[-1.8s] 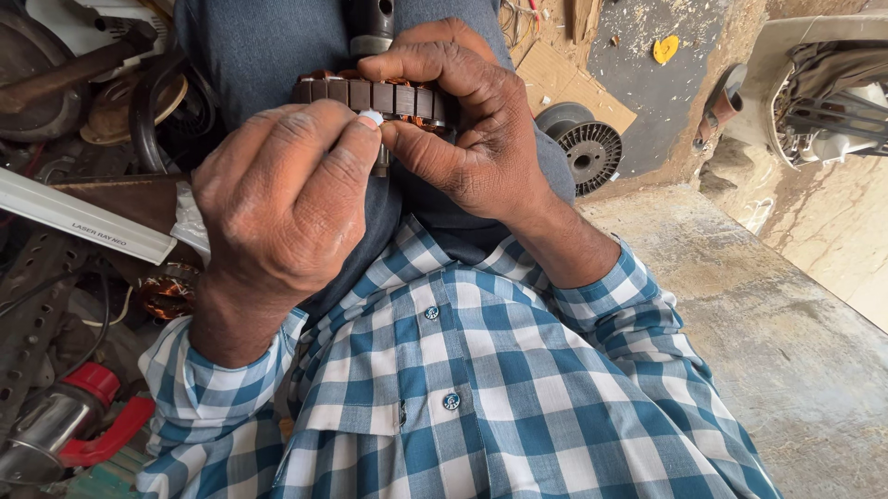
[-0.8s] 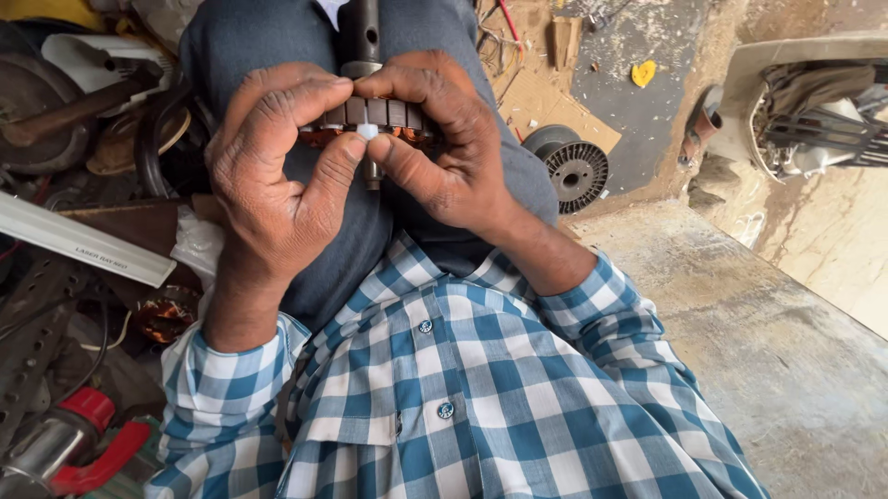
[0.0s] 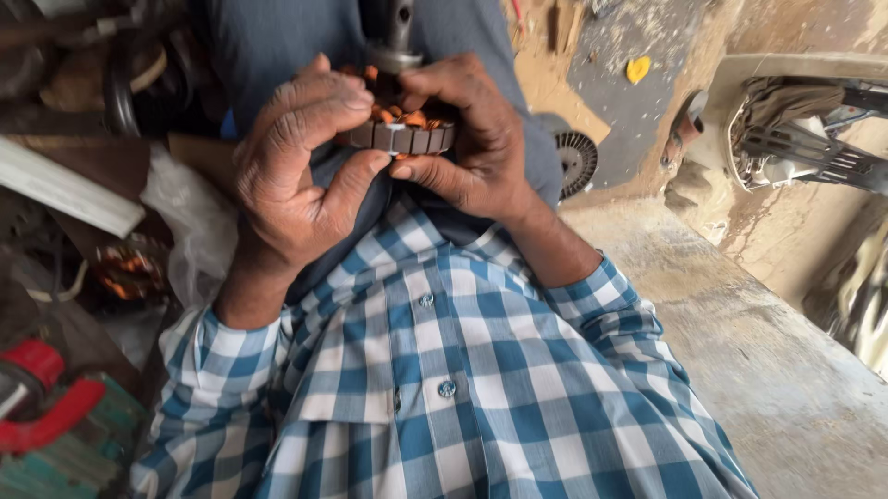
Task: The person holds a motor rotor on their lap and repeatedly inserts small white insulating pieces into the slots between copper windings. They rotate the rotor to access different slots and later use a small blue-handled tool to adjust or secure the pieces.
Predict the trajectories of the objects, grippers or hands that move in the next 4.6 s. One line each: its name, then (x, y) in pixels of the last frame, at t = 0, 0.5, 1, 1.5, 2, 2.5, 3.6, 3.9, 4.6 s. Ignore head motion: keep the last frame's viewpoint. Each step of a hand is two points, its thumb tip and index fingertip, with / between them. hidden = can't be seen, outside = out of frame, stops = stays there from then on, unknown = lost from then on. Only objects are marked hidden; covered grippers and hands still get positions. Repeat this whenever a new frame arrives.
motor rotor with copper windings: (394, 132) (387, 77) (388, 56) (388, 54) (383, 67) (384, 63) (375, 62) stops
small white insulating piece: hidden hidden hidden hidden hidden hidden (396, 165) (397, 157) (357, 130)
left hand: (390, 149)/(362, 106) (388, 96)/(404, 72) (358, 50)/(368, 54) (374, 63)/(376, 64) unknown
right hand: (396, 177)/(408, 91) (384, 116)/(397, 59) (393, 109)/(393, 7) (401, 87)/(407, 31) (477, 45)/outside (479, 30)/outside (406, 197)/(404, 183) (401, 185)/(400, 175) (383, 160)/(372, 142)

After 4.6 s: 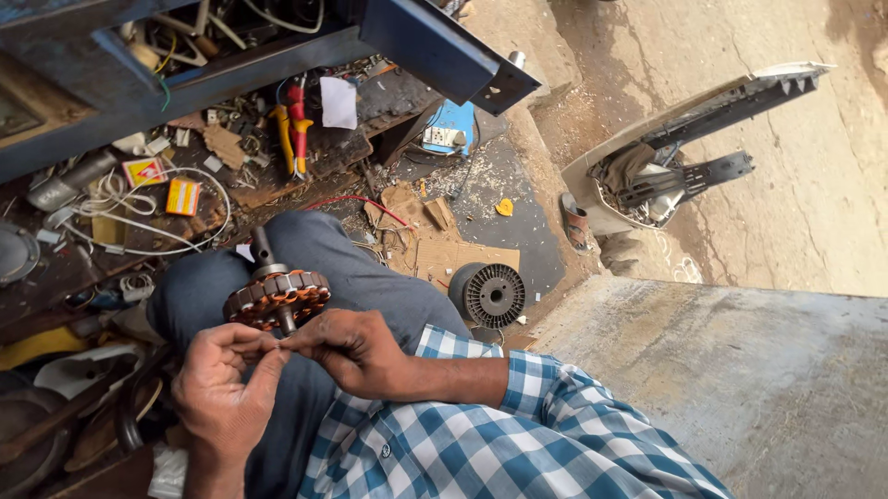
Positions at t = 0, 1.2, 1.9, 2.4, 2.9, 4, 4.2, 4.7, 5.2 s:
motor rotor with copper windings: (276, 298) (279, 297) (276, 298) (279, 305) (278, 296) (388, 307) (385, 305) stops
small white insulating piece: (280, 342) (269, 307) (263, 300) (277, 311) (271, 293) hidden hidden hidden hidden
left hand: (282, 347)/(259, 327) (263, 310)/(264, 307) (270, 302)/(261, 300) (277, 308)/(255, 284) (270, 301)/(256, 289) (373, 282)/(380, 275) (373, 289)/(382, 281) (359, 290)/(367, 287) (368, 299)/(377, 286)
right hand: (306, 351)/(289, 343) (296, 308)/(274, 278) (289, 312)/(270, 282) (295, 317)/(279, 285) (283, 304)/(275, 281) (393, 308)/(394, 266) (388, 313)/(390, 273) (373, 316)/(378, 272) (367, 318)/(377, 271)

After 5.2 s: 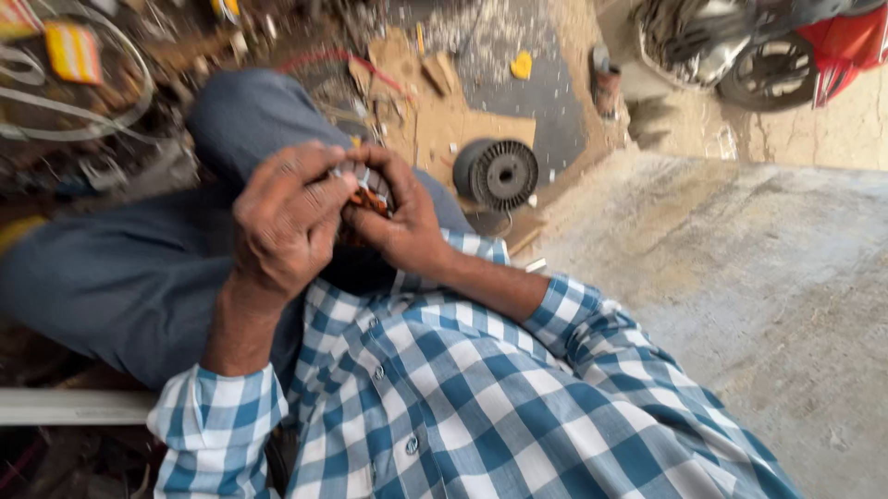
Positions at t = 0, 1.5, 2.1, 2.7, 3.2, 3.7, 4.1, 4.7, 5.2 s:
motor rotor with copper windings: (361, 197) (362, 203) (368, 216) (414, 217) (404, 228) (367, 233) (359, 241) (376, 223) (369, 230)
left hand: (341, 192)/(348, 177) (359, 227)/(344, 214) (366, 238)/(346, 224) (358, 263)/(326, 206) (369, 249)/(360, 250) (376, 359)/(366, 354) (390, 354)/(382, 358) (398, 331)/(391, 328) (386, 324)/(382, 324)
right hand: (347, 212)/(353, 155) (393, 230)/(395, 185) (421, 231)/(425, 196) (466, 232)/(442, 194) (453, 242)/(437, 205) (399, 258)/(391, 213) (389, 271)/(374, 216) (400, 241)/(389, 186) (403, 294)/(394, 284)

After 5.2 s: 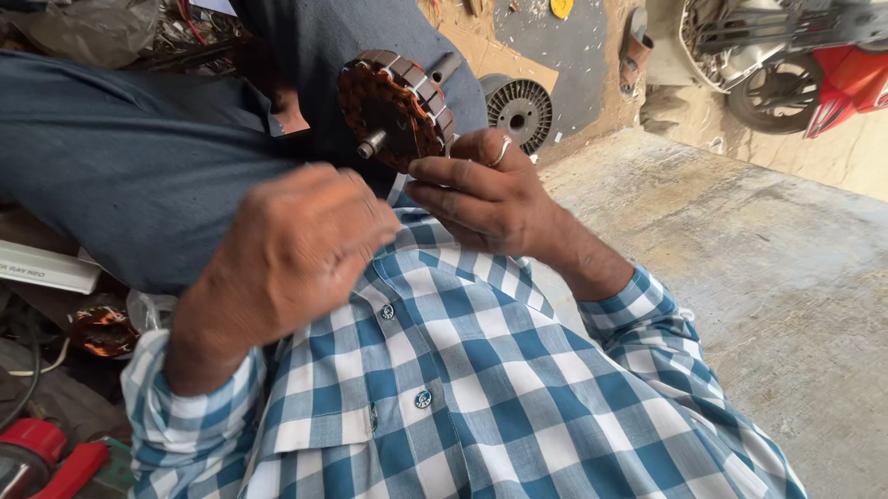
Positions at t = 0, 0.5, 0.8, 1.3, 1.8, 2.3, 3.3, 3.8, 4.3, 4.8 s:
motor rotor with copper windings: (395, 111) (406, 117) (411, 116) (407, 117) (406, 115) (407, 116) (405, 119) (411, 121) (401, 124) (404, 123)
left hand: (396, 225)/(391, 223) (419, 129)/(414, 123) (424, 116)/(415, 114) (427, 125)/(419, 116) (440, 126)/(431, 123) (441, 126)/(439, 120) (429, 130)/(435, 119) (438, 134)/(434, 127) (432, 137)/(426, 134) (431, 138)/(427, 136)
right hand: (416, 199)/(411, 183) (494, 131)/(481, 124) (503, 137)/(491, 97) (492, 160)/(474, 131) (488, 198)/(472, 98) (489, 194)/(471, 111) (491, 157)/(483, 117) (480, 217)/(472, 121) (476, 215)/(445, 140) (468, 205)/(446, 131)

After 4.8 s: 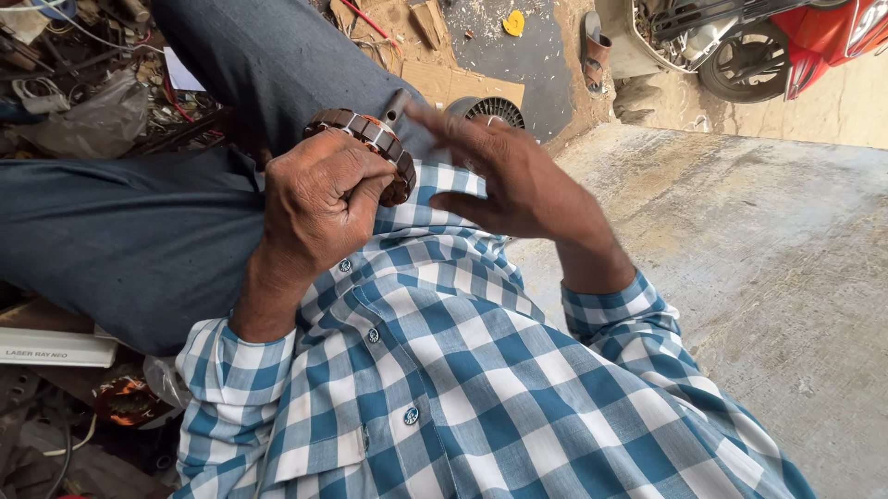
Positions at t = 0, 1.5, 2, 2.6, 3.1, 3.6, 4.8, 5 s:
small white insulating piece: hidden hidden hidden hidden (409, 215) (401, 203) (376, 145) (375, 145)
right hand: (436, 221)/(402, 157) (448, 152)/(452, 153) (481, 110)/(486, 95) (441, 210)/(443, 190) (426, 222)/(417, 203) (415, 215)/(416, 207) (396, 180)/(390, 139) (393, 176)/(388, 139)

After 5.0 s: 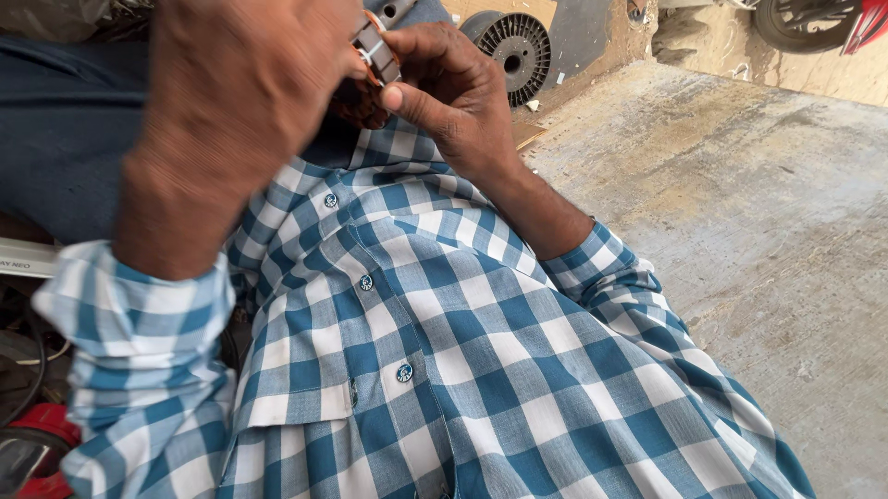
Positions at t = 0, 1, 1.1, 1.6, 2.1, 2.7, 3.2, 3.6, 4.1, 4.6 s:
motor rotor with copper windings: (352, 58) (353, 59) (351, 61) (340, 63) (346, 68) (336, 48) (338, 62) (341, 63) (342, 63) (348, 60)
left hand: (356, 33)/(326, 43) (344, 52)/(325, 34) (345, 50)/(327, 35) (269, 20)/outside (355, 58)/outside (384, 93)/(376, 67) (342, 116)/(324, 105) (349, 108)/(328, 100) (347, 97)/(329, 101) (369, 77)/(345, 73)
right hand: (391, 97)/(388, 47) (389, 105)/(383, 57) (389, 106)/(383, 57) (401, 42)/outside (391, 16)/outside (406, 95)/(401, 71) (436, 52)/(440, 53) (447, 50)/(447, 44) (444, 50)/(441, 41) (409, 52)/(393, 43)

